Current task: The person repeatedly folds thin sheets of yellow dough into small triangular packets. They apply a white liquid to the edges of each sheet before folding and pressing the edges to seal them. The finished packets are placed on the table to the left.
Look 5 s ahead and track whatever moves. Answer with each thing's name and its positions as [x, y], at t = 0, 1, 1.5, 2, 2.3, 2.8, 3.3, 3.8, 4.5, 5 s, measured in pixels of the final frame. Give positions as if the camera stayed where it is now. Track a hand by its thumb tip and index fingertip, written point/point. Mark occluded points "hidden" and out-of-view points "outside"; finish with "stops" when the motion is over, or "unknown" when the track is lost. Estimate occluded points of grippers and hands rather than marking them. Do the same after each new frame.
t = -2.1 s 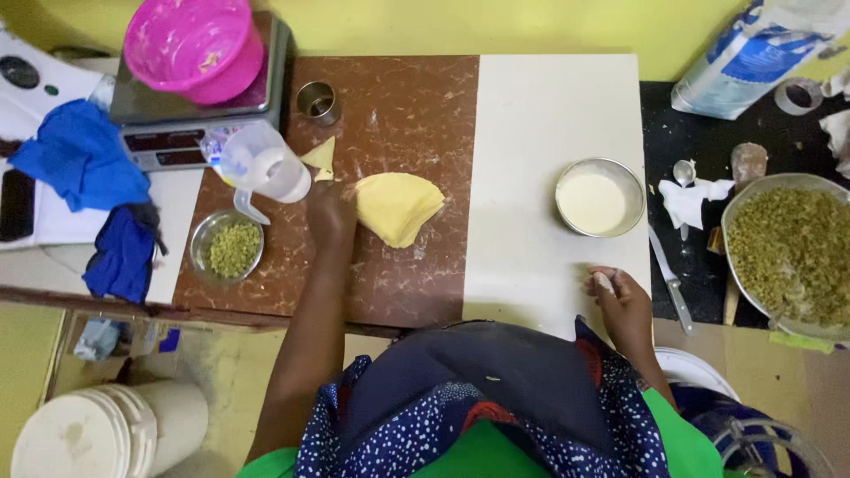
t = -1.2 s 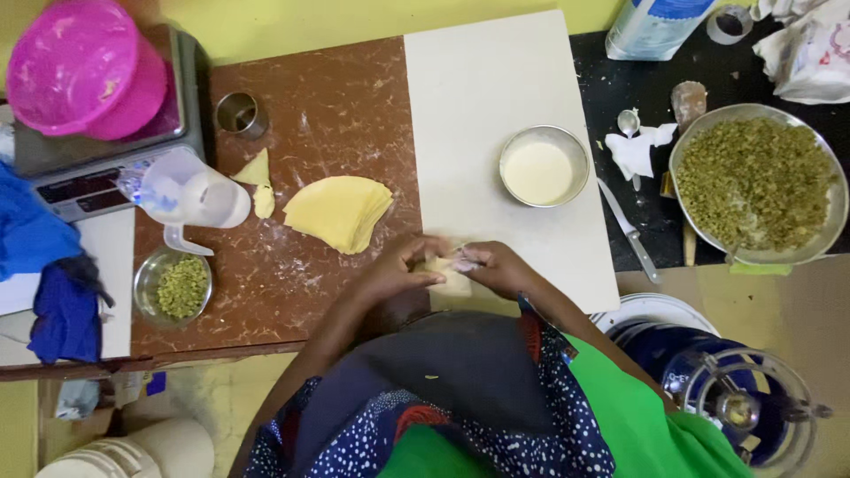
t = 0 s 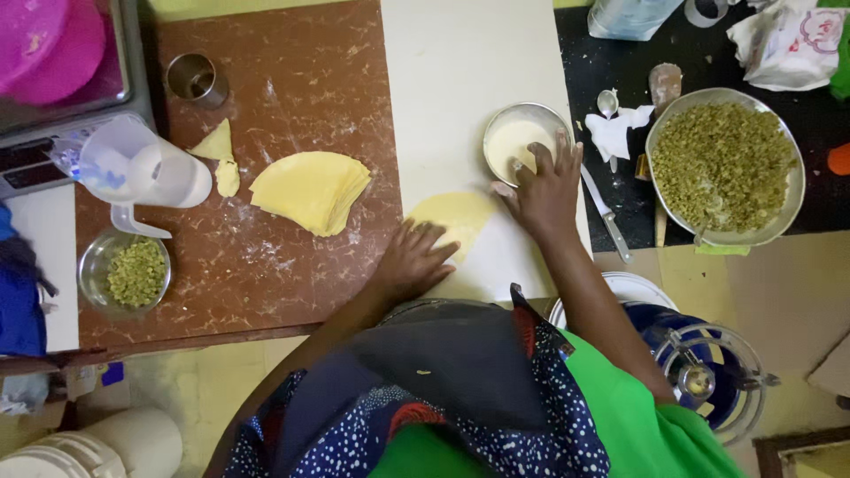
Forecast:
left hand: [455, 270]/[457, 246] [441, 253]/[439, 225] [432, 248]/[438, 225] [434, 250]/[439, 225] [434, 249]/[440, 224] [434, 250]/[440, 224] [434, 249]/[439, 225] [434, 247]/[438, 224] [424, 232]/[412, 223] [437, 237]/[430, 198]
right hand: [489, 187]/[514, 166] [436, 246]/[454, 205] [478, 238]/[503, 209] [509, 195]/[530, 178] [457, 240]/[487, 198] [463, 241]/[489, 201] [448, 239]/[475, 198] [438, 232]/[448, 194] [463, 240]/[474, 227] [438, 225]/[465, 202]

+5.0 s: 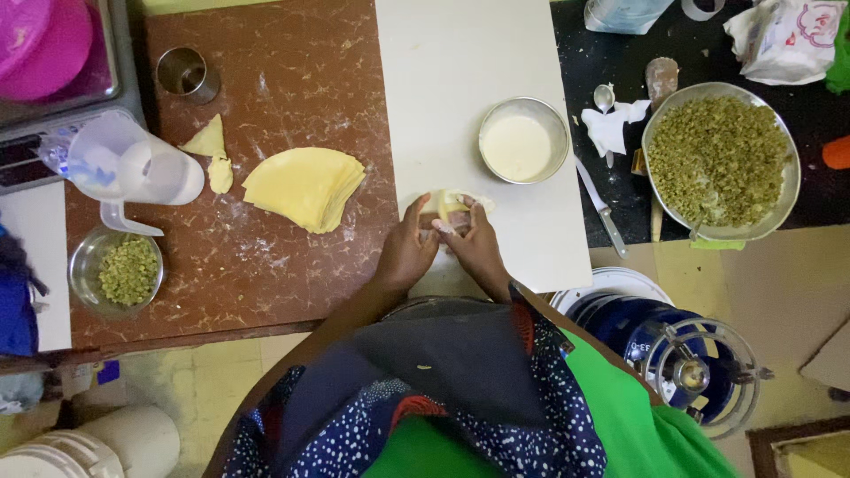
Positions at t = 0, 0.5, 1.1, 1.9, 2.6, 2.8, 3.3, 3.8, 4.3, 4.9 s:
left hand: [434, 234]/[426, 194] [441, 216]/[445, 209] [440, 215]/[443, 202] [434, 219]/[438, 214] [428, 235]/[430, 228] [427, 235]/[430, 228] [440, 243]/[443, 226] [440, 213]/[439, 209] [439, 203]/[438, 196] [438, 203]/[436, 198]
right hand: [435, 222]/[461, 199] [446, 226]/[467, 202] [466, 222]/[469, 204] [488, 218]/[493, 203] [490, 219]/[492, 205] [489, 215]/[493, 206] [488, 212]/[492, 201] [485, 220]/[499, 194] [472, 221]/[479, 197] [462, 232]/[466, 213]

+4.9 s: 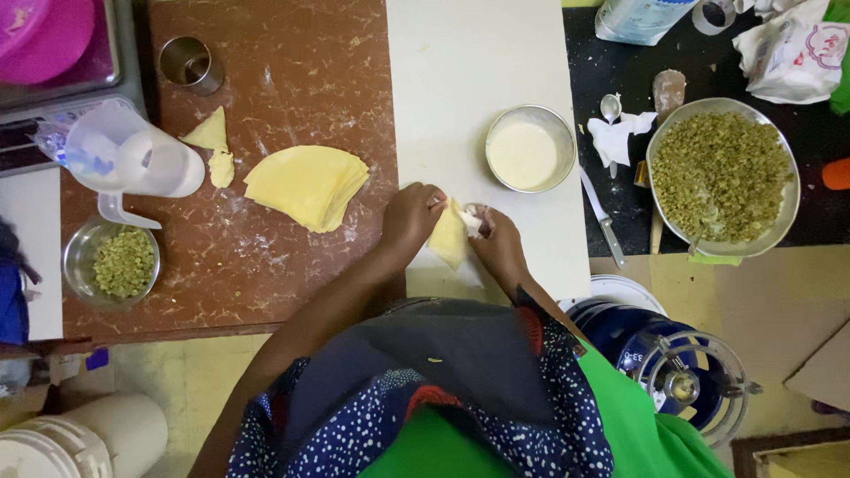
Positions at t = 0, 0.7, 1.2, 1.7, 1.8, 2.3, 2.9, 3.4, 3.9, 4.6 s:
thin yellow dough sheet: [450, 232] [448, 233] [449, 230] [452, 234] [454, 238] [454, 237] [301, 56] stops
left hand: [441, 206]/[440, 201] [444, 197]/[440, 200] [444, 196]/[440, 200] [446, 194]/[442, 196] [446, 206]/[444, 194] [443, 207]/[450, 194] [278, 74]/[265, 42] [263, 179]/[257, 174] [250, 182]/[247, 176] [262, 190]/[257, 183]
right hand: [465, 237]/[470, 218] [459, 238]/[460, 222] [469, 253]/[467, 249] [474, 254]/[476, 239] [488, 245]/[500, 231] [498, 239]/[512, 224] [509, 237]/[514, 223] stops

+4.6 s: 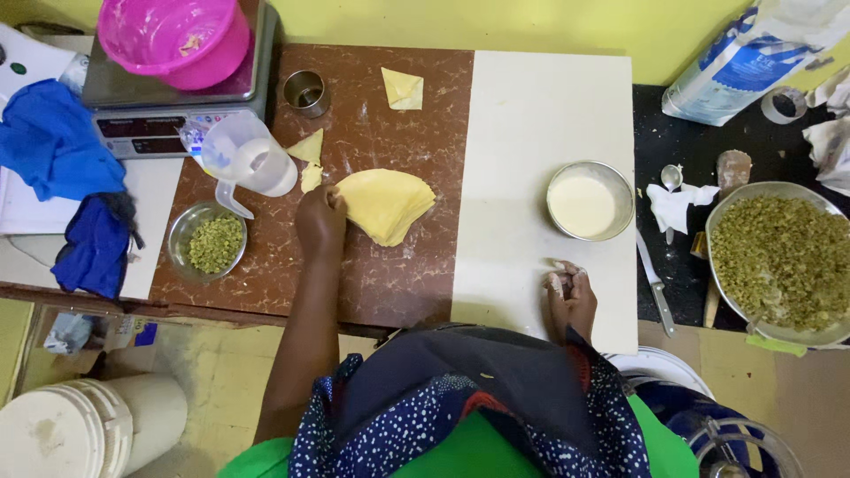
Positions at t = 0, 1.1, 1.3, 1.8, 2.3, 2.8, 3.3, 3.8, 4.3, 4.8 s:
thin yellow dough sheet: [382, 203] [454, 230] [500, 255] [503, 265] [510, 263] [497, 258] [495, 257] [504, 263] [502, 262] [493, 257]
left hand: [338, 201]/[335, 194] [446, 228]/[453, 196] [483, 257]/[484, 251] [492, 304]/[493, 285] [501, 307]/[498, 275] [495, 290]/[486, 272] [486, 278]/[485, 272] stops
right hand: [552, 275]/[558, 265] [543, 274]/[556, 267] [547, 271]/[559, 264] [531, 274]/[543, 261] [565, 227]/[583, 222] [491, 272]/[504, 240] [486, 274]/[505, 239] [504, 274]/[537, 242] [495, 270]/[528, 240] [489, 266]/[500, 238]

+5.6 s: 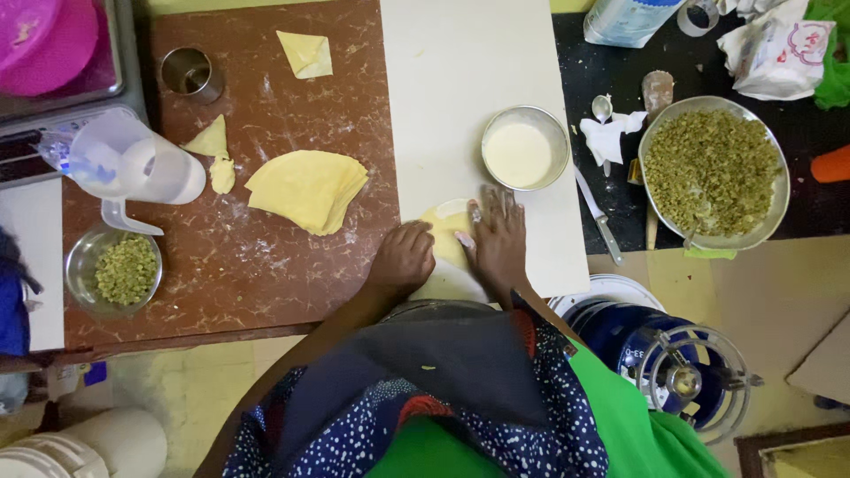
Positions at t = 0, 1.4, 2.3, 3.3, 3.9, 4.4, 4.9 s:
left hand: [430, 248]/[430, 243] [437, 219]/[440, 211] [435, 219]/[441, 207] [435, 212]/[437, 200] [438, 203]/[437, 204] [434, 203]/[436, 204] [441, 205]/[442, 198]
right hand: [452, 235]/[468, 202] [449, 234]/[463, 210] [483, 228]/[496, 219] [457, 235]/[455, 230] [458, 239]/[458, 237] [443, 266]/[456, 263] [465, 253]/[474, 235]

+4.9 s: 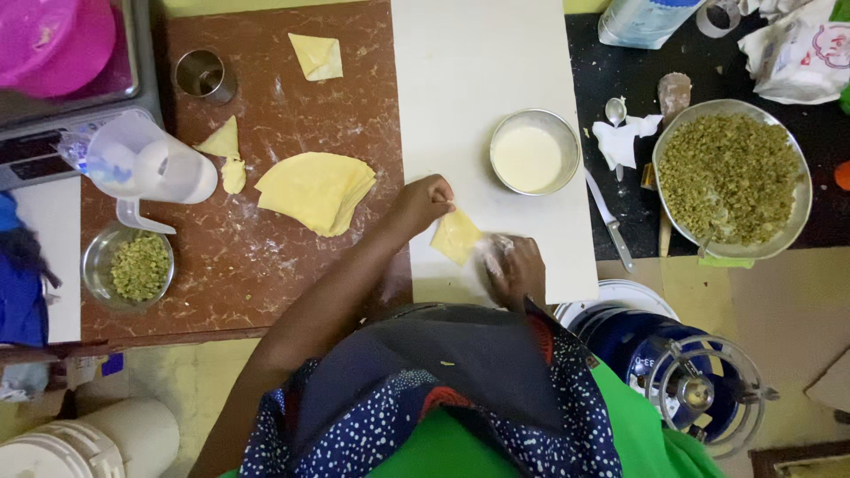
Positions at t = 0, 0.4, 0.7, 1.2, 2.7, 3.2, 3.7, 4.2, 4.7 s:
thin yellow dough sheet: [456, 235] [450, 225] [452, 219] [340, 48] stops
thin yellow dough sheet: hidden hidden hidden hidden [418, 204] [453, 220] [452, 217] [445, 220] [439, 220]
left hand: [450, 205]/[451, 198] [446, 193]/[452, 194] [441, 188]/[447, 185] [299, 7]/outside [415, 209]/[431, 196] [441, 251]/[449, 238] [449, 261]/[458, 244] [440, 245]/[440, 233] [438, 241]/[442, 230]
right hand: [473, 253]/[483, 236] [468, 253]/[462, 225] [475, 249]/[486, 212] [470, 243]/[488, 211] [470, 240]/[483, 219] [504, 185]/[525, 171] [477, 221]/[492, 199] [445, 238]/[452, 205] [433, 243]/[446, 202]

